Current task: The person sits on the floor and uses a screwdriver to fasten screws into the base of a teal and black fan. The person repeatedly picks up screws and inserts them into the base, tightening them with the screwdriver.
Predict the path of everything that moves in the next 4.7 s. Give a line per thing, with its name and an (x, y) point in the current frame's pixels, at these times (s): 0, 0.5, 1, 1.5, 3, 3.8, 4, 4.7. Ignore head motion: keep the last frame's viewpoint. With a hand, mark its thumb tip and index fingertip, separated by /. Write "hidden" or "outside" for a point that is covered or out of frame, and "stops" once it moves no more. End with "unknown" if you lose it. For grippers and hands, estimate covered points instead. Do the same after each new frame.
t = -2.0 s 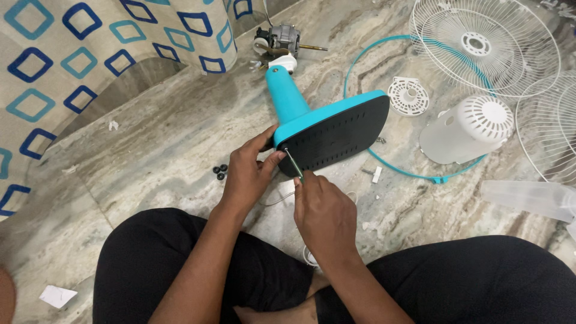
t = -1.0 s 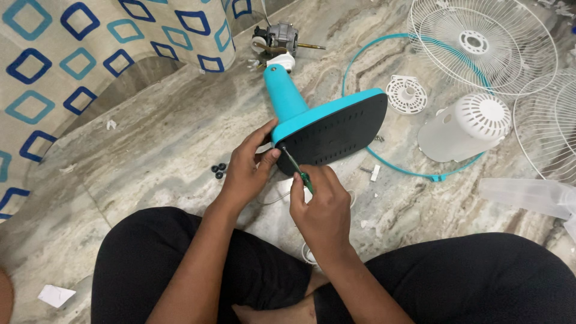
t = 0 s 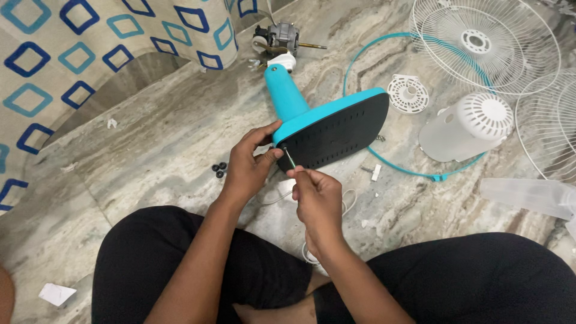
green-handled screwdriver: (293, 166) (295, 167) (293, 172) (292, 165) (300, 176) (292, 169) (294, 173) (293, 165)
right hand: (297, 169)/(286, 178) (295, 178)/(300, 165) (290, 173)/(289, 173) (296, 171)/(297, 172) (297, 183)/(294, 175) (289, 170)/(286, 194) (299, 177)/(286, 176) (294, 177)/(302, 168)

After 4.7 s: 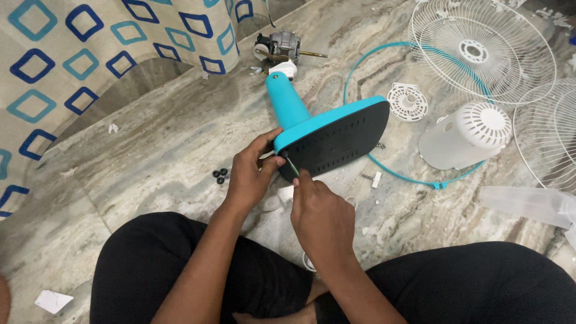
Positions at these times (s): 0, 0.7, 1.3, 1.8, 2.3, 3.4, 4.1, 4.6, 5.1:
green-handled screwdriver: (295, 172) (296, 172) (297, 177) (297, 172) (298, 172) (297, 179) (306, 169) (297, 177) (312, 221)
left hand: (280, 160)/(280, 131) (281, 159)/(280, 128) (280, 159)/(280, 130) (281, 159)/(281, 127) (285, 162)/(281, 129) (283, 159)/(281, 130) (291, 156)/(283, 126) (272, 159)/(268, 131) (230, 185)/(232, 181)
right hand: (296, 184)/(304, 175) (299, 181)/(304, 171) (305, 180)/(289, 183) (299, 178)/(301, 179) (303, 187)/(307, 170) (303, 180)/(293, 180) (311, 179)/(307, 170) (307, 194)/(300, 187) (310, 230)/(312, 222)

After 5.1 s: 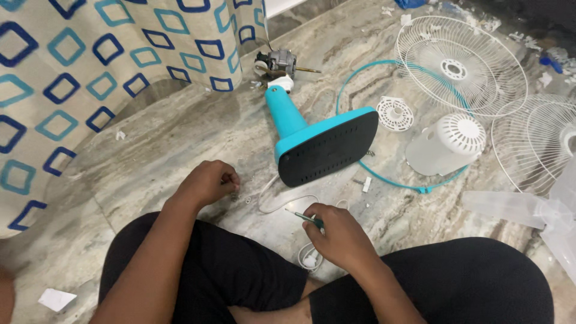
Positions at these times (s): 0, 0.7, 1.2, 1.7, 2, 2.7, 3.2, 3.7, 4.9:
green-handled screwdriver: (309, 219) (283, 216) (282, 216) (281, 217) (281, 217) (280, 217) (294, 195) (305, 187) (311, 182)
black rubber foot: (224, 184) (224, 184) (224, 184) hidden hidden hidden (272, 194) (282, 190) (288, 189)
left hand: (234, 188)/(236, 186) (233, 188)/(230, 185) (220, 184)/(219, 180) (215, 187)/(213, 185) (222, 190)/(219, 183) (224, 194)/(225, 189) (270, 199)/(264, 192) (242, 184)/(243, 180) (258, 175)/(253, 174)
right hand: (307, 226)/(309, 220) (284, 223)/(285, 219) (283, 223)/(282, 219) (282, 222)/(282, 218) (281, 222)/(281, 218) (281, 223)/(281, 219) (278, 199)/(274, 202) (287, 191)/(284, 195) (293, 187)/(292, 190)

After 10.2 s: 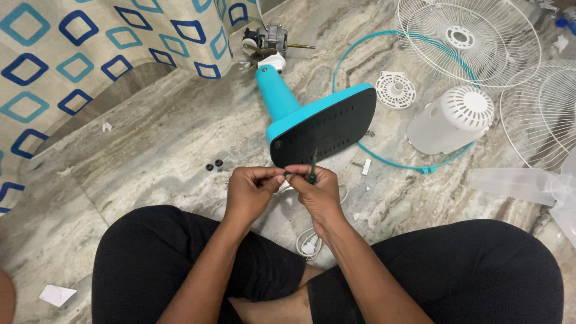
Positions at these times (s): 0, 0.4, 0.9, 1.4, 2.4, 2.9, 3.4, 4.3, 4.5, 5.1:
green-handled screwdriver: (313, 170) (311, 171) (313, 171) (312, 170) (309, 169) (301, 167) (288, 187) (288, 187) (288, 187) (289, 162)
black rubber foot: (287, 176) (282, 172) (286, 174) (285, 174) (284, 180) (267, 171) (267, 169) (267, 170) (267, 171) hidden
small silver screw: hidden hidden hidden (285, 175) (285, 181) (268, 171) (267, 169) (267, 170) (267, 171) hidden
left hand: (283, 177)/(284, 172) (281, 175)/(280, 169) (283, 177)/(283, 171) (287, 187)/(284, 163) (286, 186)/(287, 173) (273, 177)/(269, 164) (270, 174)/(268, 161) (268, 176)/(268, 165) (269, 175)/(269, 164) (248, 159)/(248, 155)
right hand: (288, 178)/(286, 172) (285, 178)/(283, 169) (287, 178)/(287, 173) (286, 178)/(287, 172) (286, 181)/(289, 177) (289, 173)/(300, 161) (281, 185)/(283, 178) (281, 185)/(280, 180) (282, 186)/(280, 181) (288, 171)/(284, 161)

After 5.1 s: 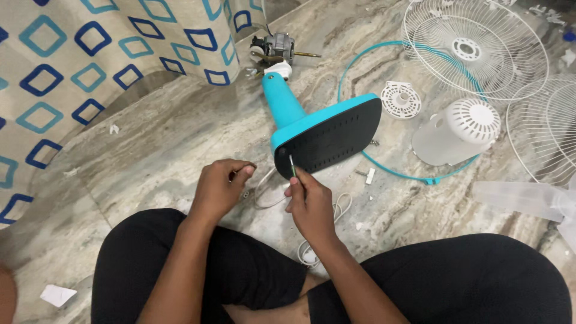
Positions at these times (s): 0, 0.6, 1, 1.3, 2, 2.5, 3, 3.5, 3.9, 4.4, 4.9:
green-handled screwdriver: (293, 171) (286, 190) (286, 190) (290, 189) (285, 193) (283, 193) (282, 194) (281, 194) (301, 180) (319, 174) (318, 174)
left hand: (253, 167)/(253, 164) (242, 186)/(238, 179) (230, 186)/(235, 179) (236, 183)/(237, 181) (225, 177)/(228, 181) (223, 183)/(224, 184) (222, 180)/(221, 181) (220, 171)/(220, 173) (278, 185)/(277, 182) (285, 199)/(281, 162) (278, 177)/(281, 177)
right hand: (292, 180)/(288, 170) (278, 195)/(278, 189) (279, 196)/(279, 189) (276, 184)/(282, 189) (275, 196)/(279, 198) (276, 198)/(278, 198) (276, 198)/(277, 201) (274, 197)/(277, 199) (282, 180)/(278, 181) (293, 179)/(295, 173) (295, 176)/(295, 174)

